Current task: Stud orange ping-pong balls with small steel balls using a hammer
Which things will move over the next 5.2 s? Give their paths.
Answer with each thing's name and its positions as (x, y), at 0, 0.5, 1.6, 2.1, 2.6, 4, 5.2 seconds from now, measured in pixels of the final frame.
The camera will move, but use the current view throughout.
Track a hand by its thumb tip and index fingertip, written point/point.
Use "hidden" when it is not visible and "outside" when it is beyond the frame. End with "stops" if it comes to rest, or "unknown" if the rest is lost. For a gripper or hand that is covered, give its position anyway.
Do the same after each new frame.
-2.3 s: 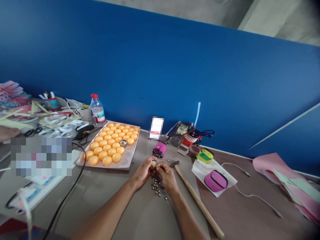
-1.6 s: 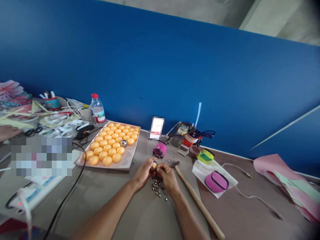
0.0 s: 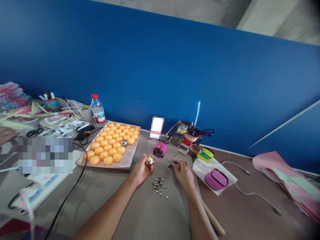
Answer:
wooden-handled hammer: (202, 203) (202, 203) (202, 203) (202, 203) (202, 203) (194, 193) (175, 187)
left hand: (147, 153)/(152, 156) (147, 153)/(152, 156) (149, 154)/(154, 157) (153, 158)/(157, 160) unknown
right hand: (176, 164)/(176, 163) (170, 170)/(165, 166) (164, 169)/(163, 170) (160, 168)/(160, 167) (159, 170)/(159, 170) (177, 166)/(178, 162) (161, 167)/(157, 165)

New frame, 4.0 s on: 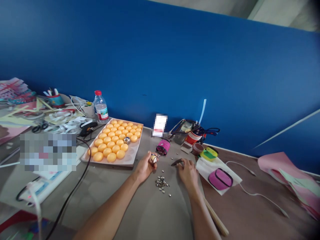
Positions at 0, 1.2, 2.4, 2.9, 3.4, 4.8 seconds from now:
wooden-handled hammer: (198, 192) (180, 185) (183, 184) (182, 184) (182, 184) (200, 195)
right hand: (180, 164)/(181, 160) (165, 165)/(160, 163) (167, 164)/(163, 160) (165, 164)/(161, 161) (166, 164)/(162, 161) (165, 170)/(161, 169)

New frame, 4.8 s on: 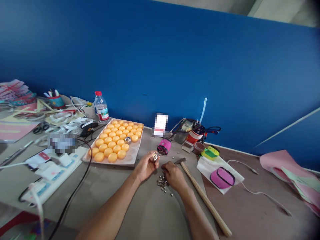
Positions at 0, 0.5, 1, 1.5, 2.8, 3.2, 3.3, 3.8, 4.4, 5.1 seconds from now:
partly studded orange ping-pong ball: (154, 157) (156, 157) (154, 157) (156, 159) hidden (159, 161) (157, 159) (155, 157) (156, 157) (159, 162)
left hand: (154, 153)/(156, 153) (154, 154)/(157, 149) (152, 150)/(159, 154) (153, 151)/(160, 160) unknown
right hand: (166, 169)/(162, 169) (168, 170)/(164, 170) (168, 162)/(169, 164) (163, 164)/(164, 165) (161, 165)/(163, 166) (163, 164)/(164, 165) (165, 164)/(165, 164) (164, 177)/(159, 177) (167, 167)/(165, 165) (166, 164)/(165, 162)

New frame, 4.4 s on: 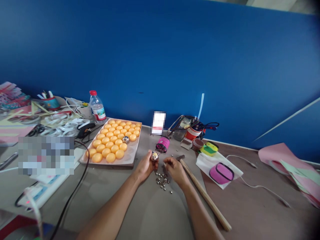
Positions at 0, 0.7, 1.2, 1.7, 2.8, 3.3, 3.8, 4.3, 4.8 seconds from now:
partly studded orange ping-pong ball: (154, 156) (158, 161) (159, 161) (159, 162) (154, 157) (154, 156) (154, 158) (154, 156) (153, 155)
wooden-handled hammer: (202, 191) (202, 191) (202, 191) (202, 191) (202, 190) (190, 181) (183, 181) (187, 181) (200, 188)
left hand: (152, 150)/(157, 156) (156, 154)/(161, 161) unknown
right hand: (166, 165)/(164, 163) (164, 162)/(164, 161) (163, 163)/(163, 165) (163, 164)/(163, 165) (182, 164)/(183, 162) (174, 160)/(169, 158) (167, 162)/(160, 160) (169, 161)/(165, 158) (180, 164)/(179, 163)

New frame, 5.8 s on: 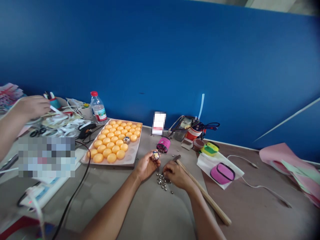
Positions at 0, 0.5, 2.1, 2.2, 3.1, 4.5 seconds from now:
right hand: (167, 173)/(164, 174) (167, 172)/(164, 173) (162, 162)/(162, 162) (162, 162)/(162, 162) (162, 163)/(164, 164) (165, 173)/(159, 171)

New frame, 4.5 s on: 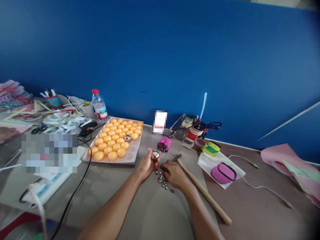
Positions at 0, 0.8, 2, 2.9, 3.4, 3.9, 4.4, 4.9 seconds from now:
partly studded orange ping-pong ball: (155, 155) (159, 158) (160, 159) (156, 155) (157, 155) (156, 157) (155, 155) (155, 154)
wooden-handled hammer: (202, 188) (202, 188) (202, 188) (200, 184) (191, 177) (185, 178) (205, 186) (202, 187)
left hand: (150, 147)/(156, 157) (156, 152)/(160, 163) (158, 153)/(160, 161) (152, 148)/(158, 158) (151, 148)/(157, 158) (154, 149)/(159, 158) (152, 148)/(158, 156) (152, 148)/(157, 151)
right hand: (166, 172)/(160, 170) (164, 162)/(162, 161) (163, 160)/(165, 161) (182, 161)/(180, 161) (173, 161)/(167, 158) (171, 162)/(166, 159) (187, 161)/(185, 160) (181, 162)/(180, 158)

